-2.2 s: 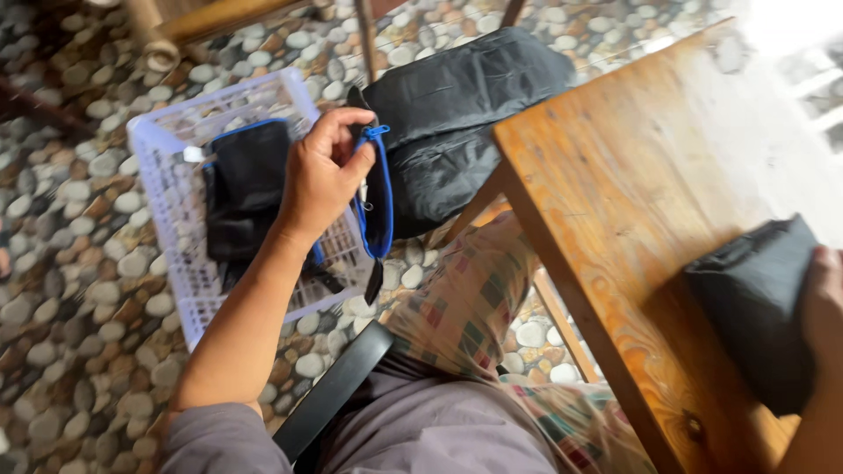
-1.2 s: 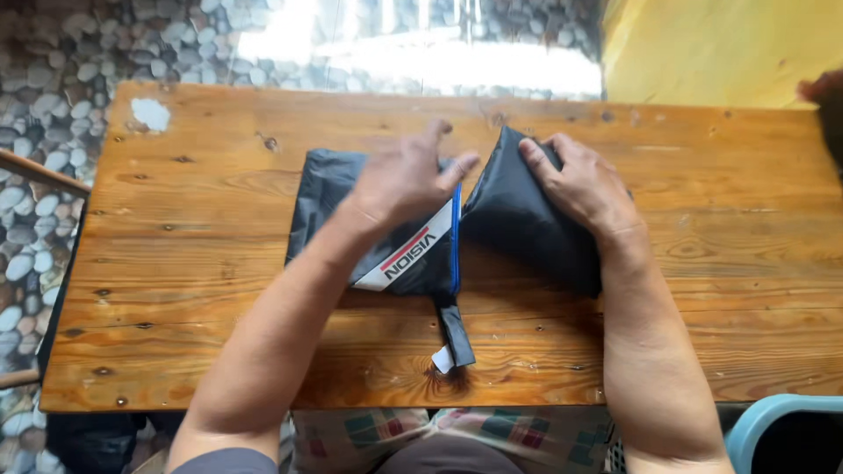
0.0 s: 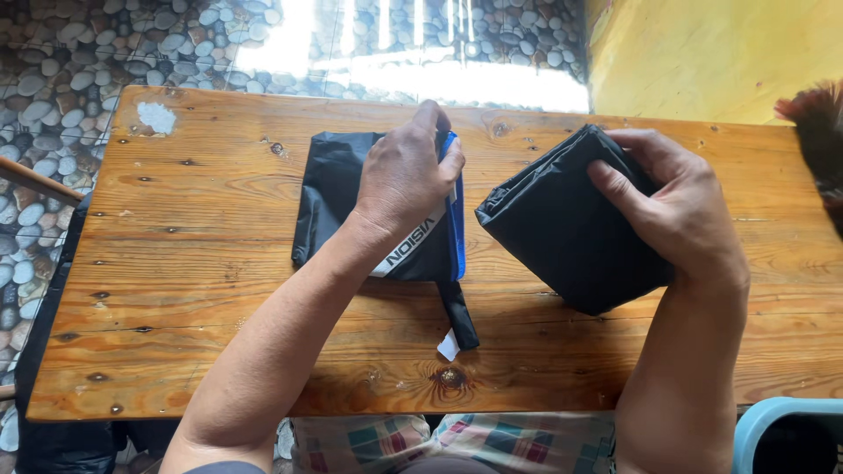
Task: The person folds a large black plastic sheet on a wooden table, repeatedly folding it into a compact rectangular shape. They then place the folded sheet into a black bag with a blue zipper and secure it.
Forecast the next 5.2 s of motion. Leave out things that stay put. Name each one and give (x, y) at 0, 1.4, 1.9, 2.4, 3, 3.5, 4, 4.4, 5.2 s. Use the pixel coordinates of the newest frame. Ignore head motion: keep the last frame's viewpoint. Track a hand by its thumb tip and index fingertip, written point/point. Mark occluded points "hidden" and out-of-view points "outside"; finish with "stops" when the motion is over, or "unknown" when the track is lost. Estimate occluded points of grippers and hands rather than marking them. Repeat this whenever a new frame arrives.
black pouch with blue zipper: (375, 208) (427, 96) (433, 85) (448, 77) (533, 25) (531, 37) (518, 125) (519, 136) (511, 179)
folded black plastic sheet: (577, 221) (550, 220) (557, 213) (562, 226) (500, 199) (500, 209) (493, 233) (492, 237) hidden
left hand: (460, 146)/(444, 134) (522, 140)/(524, 133) (517, 158)/(525, 126) (557, 187)/(575, 141) (506, 144)/(459, 80) (496, 178)/(459, 119) (483, 224)/(458, 169) (481, 204)/(464, 122) (477, 238)/(462, 168)
right hand: (593, 168)/(592, 145) (519, 186)/(532, 156) (515, 181)/(532, 155) (547, 172)/(564, 112) (557, 155)/(609, 114) (546, 176)/(563, 136) (532, 224)/(548, 159) (529, 225)/(547, 164) (533, 218)/(548, 165)

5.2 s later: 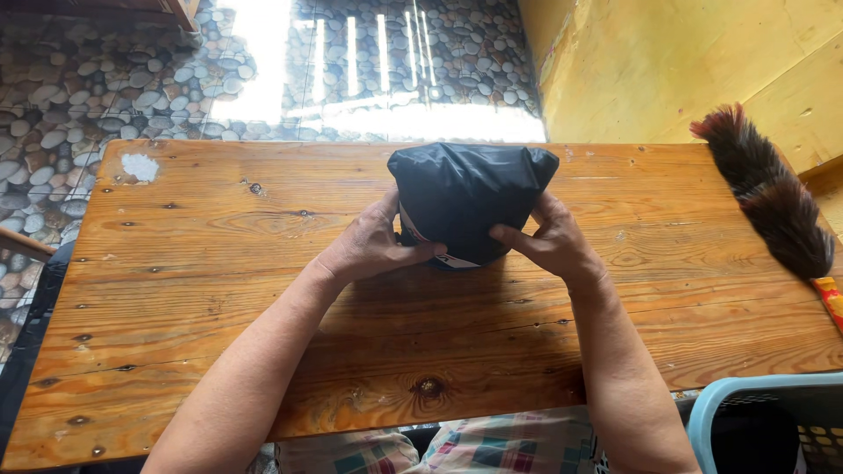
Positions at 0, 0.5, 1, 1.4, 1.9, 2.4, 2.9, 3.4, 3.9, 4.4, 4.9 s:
black pouch with blue zipper: (468, 204) (465, 212) (447, 214) (445, 229) (465, 215) (467, 217) (424, 171) (420, 155) (499, 176) (507, 237) (476, 285)
left hand: (442, 257)/(425, 198) (444, 244)/(426, 186) (443, 245)/(428, 179) (449, 247)/(430, 193) (442, 254)/(422, 202) (453, 263)/(428, 214) (422, 193)/(391, 181) (410, 173)/(388, 176) (400, 198)/(393, 161) (442, 275)/(455, 243) (467, 263)/(467, 232)
right hand: (491, 238)/(499, 190) (486, 240)/(492, 216) (450, 240)/(446, 151) (427, 227)/(423, 168) (486, 243)/(495, 194) (491, 246)/(502, 208) (467, 246)/(484, 196) (461, 228)/(474, 194) (566, 175)/(576, 167) (560, 209)/(551, 194) (503, 263)/(494, 242)

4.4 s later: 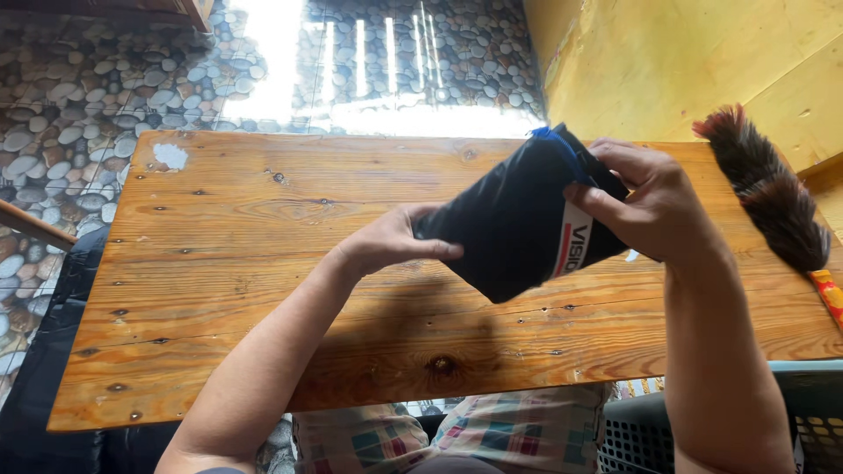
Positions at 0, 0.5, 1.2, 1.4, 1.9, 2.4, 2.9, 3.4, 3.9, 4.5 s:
black pouch with blue zipper: (520, 217) (492, 258) (487, 259) (488, 257) (489, 257) (487, 256) (497, 251) (506, 252) (504, 253) (518, 255)
left hand: (458, 252)/(470, 226) (485, 237)/(486, 207) (478, 234)/(473, 221) (476, 233)/(482, 204) (483, 242)/(477, 222) (482, 234)/(478, 225) (485, 233)/(481, 224) (487, 234)/(483, 224) (489, 235)/(480, 227) (520, 245)/(518, 231)
right hand: (571, 190)/(563, 176) (517, 239)/(509, 219) (506, 248)/(508, 226) (509, 243)/(509, 224) (507, 247)/(505, 221) (520, 255)/(523, 223) (520, 258)/(522, 222) (530, 263)/(538, 234) (530, 256)/(535, 235) (536, 253)/(537, 232)

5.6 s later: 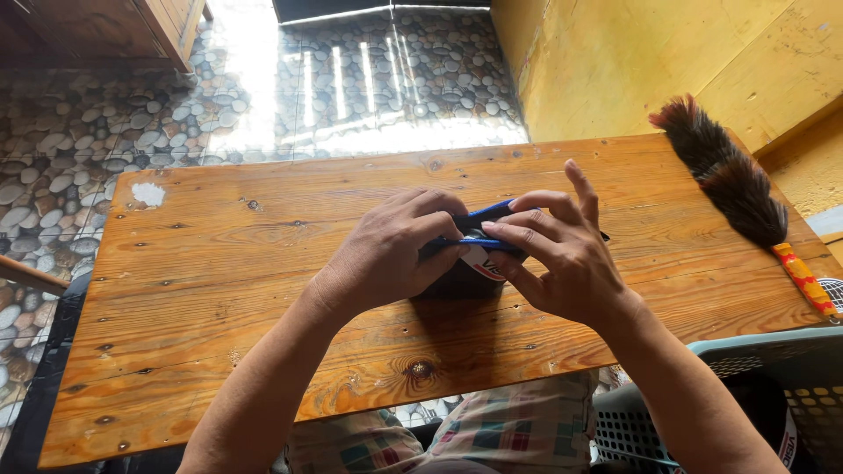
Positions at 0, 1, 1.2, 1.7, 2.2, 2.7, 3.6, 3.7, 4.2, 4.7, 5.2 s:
black pouch with blue zipper: (469, 261) (467, 261) (468, 261) (467, 262) (464, 263) (453, 260) (448, 259) stops
left hand: (468, 246)/(455, 242) (460, 250)/(450, 243) (459, 248)/(450, 241) (460, 252)/(448, 245) (458, 247)/(448, 238) (438, 245)/(425, 232) (437, 241)/(426, 228) (436, 241)/(428, 224) (432, 243)/(415, 228) (432, 243)/(414, 228) (429, 238)/(413, 235)
right hand: (489, 255)/(484, 230) (507, 253)/(504, 235) (507, 245)/(508, 236) (505, 239)/(507, 229) (485, 236)/(484, 224) (485, 236)/(485, 224) (464, 228)/(461, 218) (463, 230)/(462, 220) stops

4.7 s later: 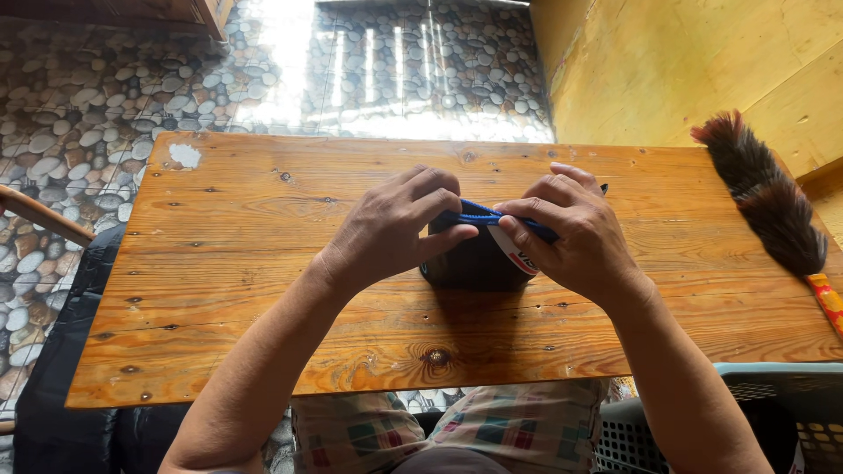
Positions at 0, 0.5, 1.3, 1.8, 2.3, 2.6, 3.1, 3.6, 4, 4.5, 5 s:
black pouch with blue zipper: (482, 250) (481, 249) (478, 250) (472, 251) (475, 267) (473, 270) (473, 275) (470, 272) (496, 250) (471, 255) (464, 240)
left hand: (471, 230)/(454, 213) (467, 226)/(451, 220) (477, 236)/(468, 205) (472, 221)/(467, 207) (465, 232)/(457, 224) (460, 236)/(448, 230) (461, 229)/(455, 225) (461, 229)/(456, 223) (456, 228)/(449, 229) (455, 222)/(454, 201) (441, 213)/(447, 197)
right hand: (504, 221)/(502, 212) (501, 223)/(501, 216) (492, 224)/(489, 214) (477, 227)/(472, 189) (425, 244)/(424, 232) (427, 242)/(436, 231) (420, 244)/(418, 239) (426, 230)/(416, 235) (438, 233)/(423, 225) (453, 203)/(418, 189) (500, 199)/(501, 170)

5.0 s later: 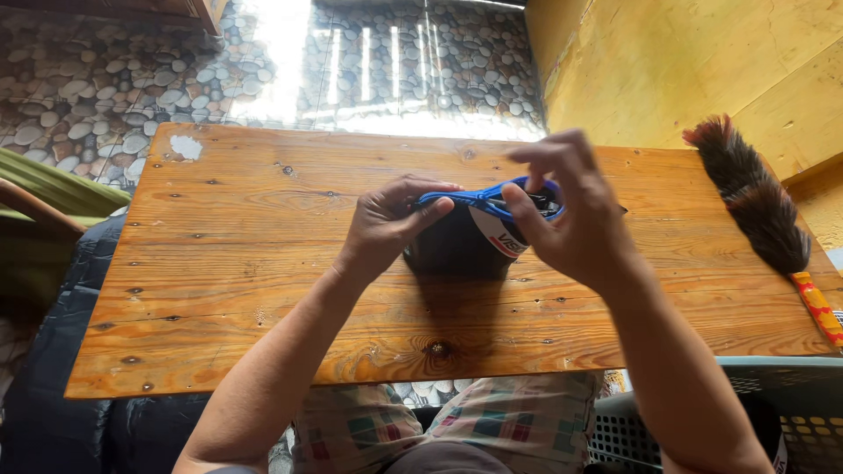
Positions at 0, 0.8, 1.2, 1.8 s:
black pouch with blue zipper: (472, 232) (505, 237) stops
left hand: (450, 205)/(455, 190) (505, 232)/(507, 208) (507, 231)/(500, 212) (511, 220)/(492, 210)
right hand: (509, 191)/(511, 162) (531, 229)/(534, 207) (525, 232)/(533, 210) (523, 229)/(537, 201)

